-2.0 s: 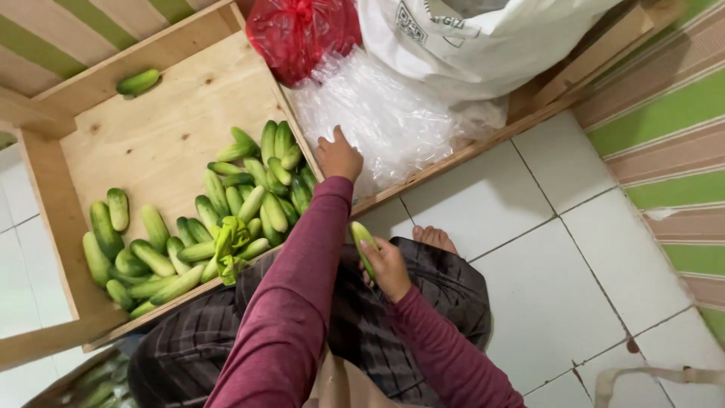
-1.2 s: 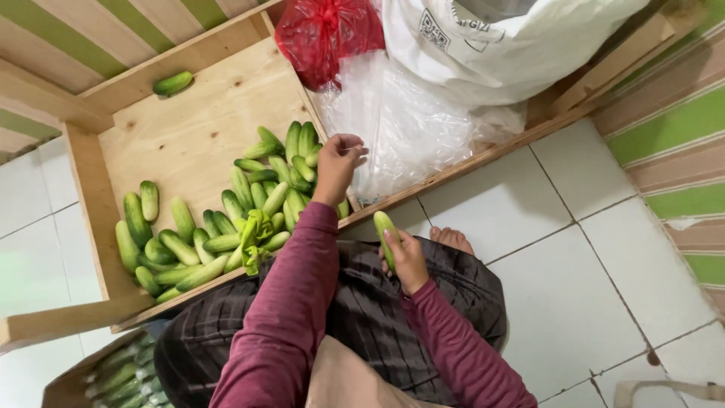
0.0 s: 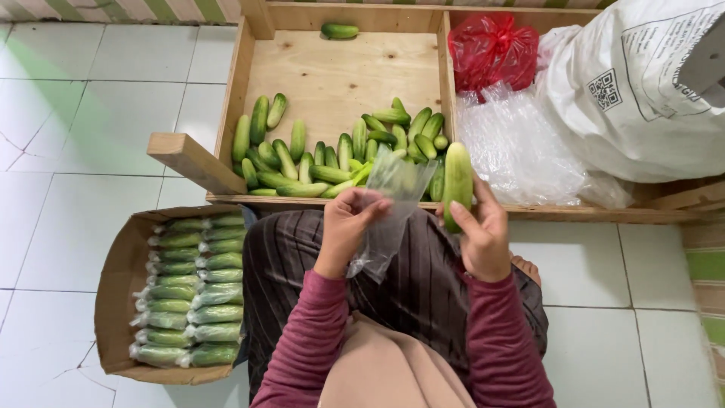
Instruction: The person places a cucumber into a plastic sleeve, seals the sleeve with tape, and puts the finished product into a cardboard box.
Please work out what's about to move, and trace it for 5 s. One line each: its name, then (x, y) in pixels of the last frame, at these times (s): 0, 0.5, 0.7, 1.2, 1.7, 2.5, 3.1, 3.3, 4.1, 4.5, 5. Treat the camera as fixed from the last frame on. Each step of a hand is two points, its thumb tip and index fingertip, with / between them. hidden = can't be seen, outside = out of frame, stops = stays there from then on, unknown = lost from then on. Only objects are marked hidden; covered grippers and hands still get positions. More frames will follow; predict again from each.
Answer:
pale green cucumber: (458, 185) (467, 192) (466, 197) (466, 193) (471, 189) (396, 204) (408, 219) (405, 219) (368, 210) (360, 214) (397, 237)
clear plastic sleeve: (386, 213) (380, 213) (377, 213) (382, 213) (395, 224) (394, 246) (414, 209) (412, 185) (348, 167) (342, 170) (419, 202)
left hand: (391, 201)/(383, 196) (388, 208)/(375, 195) (383, 198)/(380, 196) (385, 201)/(390, 198) (383, 208)/(394, 204) (409, 222)/(403, 196) (422, 245)/(415, 205) (416, 228)/(407, 202) (368, 193)/(364, 192) (357, 192)/(354, 192) (419, 233)/(410, 216)
right hand: (452, 206)/(457, 172) (467, 202)/(489, 178) (465, 206)/(485, 184) (466, 200)/(488, 179) (474, 194)/(490, 174) (394, 214)/(418, 155) (428, 183)/(423, 194) (430, 192)/(436, 149) (408, 243)/(399, 220) (376, 253)/(378, 253) (426, 189)/(423, 181)

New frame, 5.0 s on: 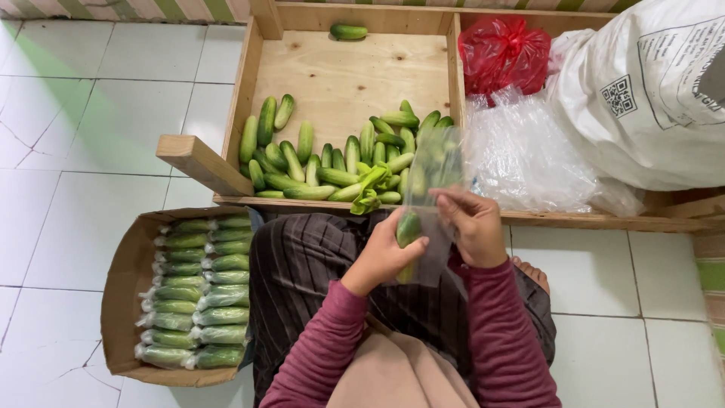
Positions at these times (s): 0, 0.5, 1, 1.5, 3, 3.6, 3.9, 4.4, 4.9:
pale green cucumber: (408, 243) (390, 232) (385, 222) (386, 228) (367, 250) (363, 231) (355, 213) (384, 191) (374, 201)
clear plastic sleeve: (431, 207) (400, 186) (380, 182) (378, 185) (391, 219) (361, 208) (351, 200) (380, 184) (338, 172)
left hand: (430, 239)/(421, 222) (399, 217)/(396, 203) (392, 195)/(390, 190) (378, 199)/(386, 197) (392, 231)/(386, 227) (355, 198)/(352, 207) (338, 202)/(338, 196) (366, 167)/(359, 164) (342, 171)/(340, 173)
right hand: (439, 195)/(435, 186) (434, 211)/(412, 197) (395, 229)/(395, 203) (405, 235)/(387, 209) (425, 194)/(427, 182) (380, 168)/(380, 162) (359, 177)/(362, 170) (345, 196)/(343, 188) (347, 191)/(340, 188)

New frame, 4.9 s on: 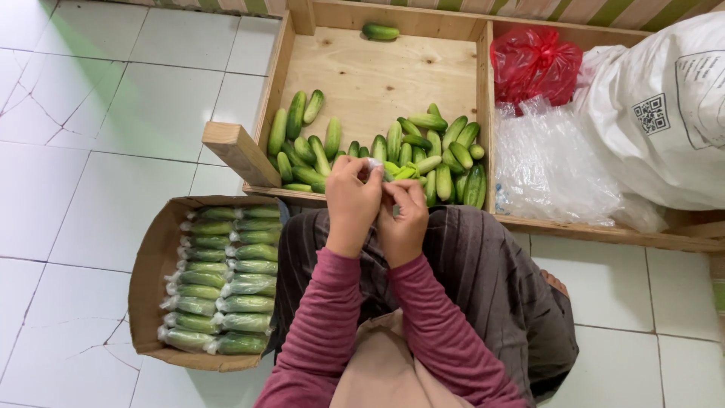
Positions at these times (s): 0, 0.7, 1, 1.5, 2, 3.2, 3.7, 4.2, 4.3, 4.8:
pale green cucumber: (410, 199) (394, 213) (398, 218) (384, 227) (385, 229) (377, 253) (285, 247) (251, 273) (251, 270) (258, 265)
clear plastic sleeve: (375, 169) (395, 201) (397, 206) (383, 216) (384, 219) (377, 241) (278, 246) (243, 273) (243, 271) (252, 265)
left hand: (379, 168)/(376, 170) (400, 196)/(389, 185) (399, 200)/(394, 191) (383, 200)/(384, 191) (385, 201)/(383, 194) (381, 221)/(376, 203) (257, 234)/(241, 228) (233, 273)/(227, 270) (240, 272)/(229, 268) (249, 266)/(234, 257)
right hand: (383, 188)/(377, 184) (415, 176)/(413, 174) (397, 192)/(392, 181) (385, 191)/(382, 187) (387, 192)/(385, 201) (385, 185)/(380, 193) (296, 263)/(288, 237) (273, 277)/(263, 263) (274, 272)/(268, 262) (274, 270)/(270, 256)

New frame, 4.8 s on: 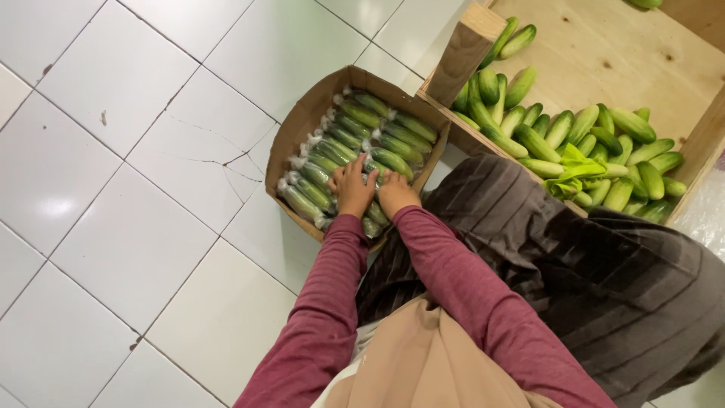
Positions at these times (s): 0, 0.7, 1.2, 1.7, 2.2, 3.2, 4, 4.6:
right hand: (388, 186)/(389, 171) (380, 189)/(386, 171) (381, 189)/(386, 171) (377, 212)/(378, 194) (377, 225)/(375, 203) (381, 225)/(381, 199) (369, 219)/(370, 203) (369, 222)/(372, 203)

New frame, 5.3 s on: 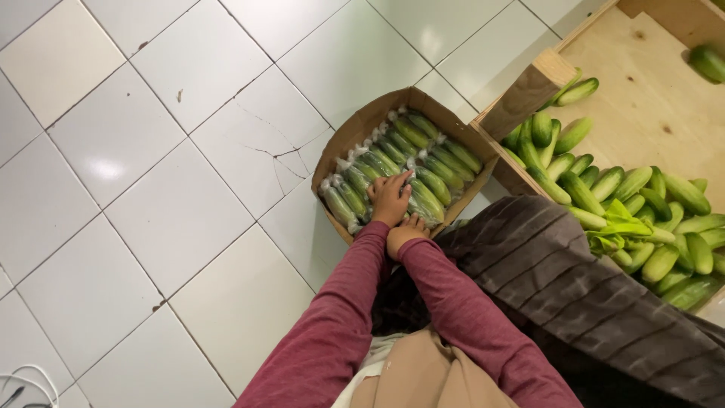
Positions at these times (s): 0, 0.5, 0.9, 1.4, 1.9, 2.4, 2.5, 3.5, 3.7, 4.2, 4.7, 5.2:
lime green cloth: (617, 228) (617, 228) (617, 228) (617, 228) (617, 228) (603, 224) (620, 224) (692, 267) (690, 266) (679, 261) (662, 250) (659, 243)
small dark green cucumber: (580, 165) (580, 165) (580, 165) (580, 165) (580, 165) (580, 165) (580, 165) (580, 165) (580, 165) (580, 165) (573, 162) (596, 149)
left hand: (409, 188)/(411, 173) (409, 189)/(411, 173) (405, 190)/(408, 173) (401, 192)/(402, 173) (456, 178)/(466, 160) (609, 203)/(624, 199) (606, 205)/(620, 205) (560, 199)/(582, 199) (559, 204)/(579, 199) (570, 161)/(581, 158) (579, 166)/(568, 152) (599, 154)/(596, 141)
right hand: (404, 233)/(408, 217) (403, 232)/(408, 218) (398, 229)/(402, 219) (389, 236)/(397, 224) (541, 189)/(537, 191) (589, 235)/(610, 231) (606, 237)/(623, 236) (696, 273)/(705, 265) (695, 271)/(703, 263) (682, 267)/(689, 261) (664, 257)/(672, 250) (661, 251)/(670, 244)

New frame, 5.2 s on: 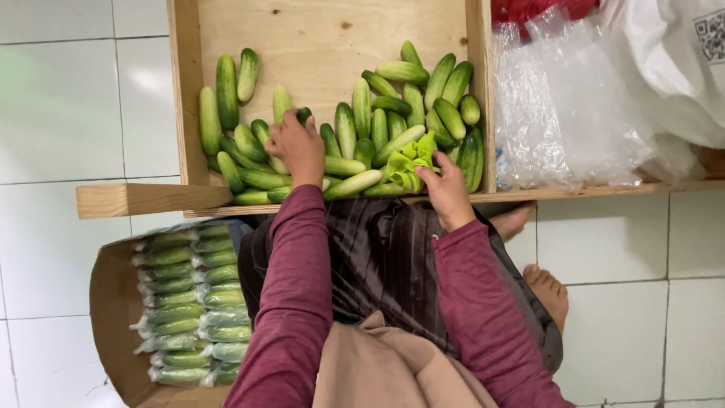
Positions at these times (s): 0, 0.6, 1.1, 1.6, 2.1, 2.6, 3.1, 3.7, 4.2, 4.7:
lime green cloth: (410, 162) (406, 171) (401, 169) (382, 205) (363, 216) (360, 213) (395, 206) (382, 204) (373, 204) (367, 225)
small dark green cucumber: (304, 120) (310, 136) (304, 151) (372, 168) (360, 212) (360, 221) (377, 222) (370, 218) (364, 214) (350, 187)
left hand: (311, 121)/(296, 115) (304, 126)/(290, 122) (312, 131)/(320, 126) (360, 160)/(368, 160) (341, 179)/(349, 181) (346, 177)/(355, 181) (370, 181)/(380, 177) (360, 181)/(368, 177) (350, 179)/(358, 171) (338, 176)/(344, 164)
right hand: (417, 166)/(423, 147) (410, 174)/(413, 155) (411, 174)/(411, 149) (380, 202)/(373, 175) (364, 210)/(363, 181) (359, 211)/(361, 181) (396, 200)/(410, 172) (385, 203)/(386, 180) (378, 208)/(387, 171) (359, 243)/(372, 198)

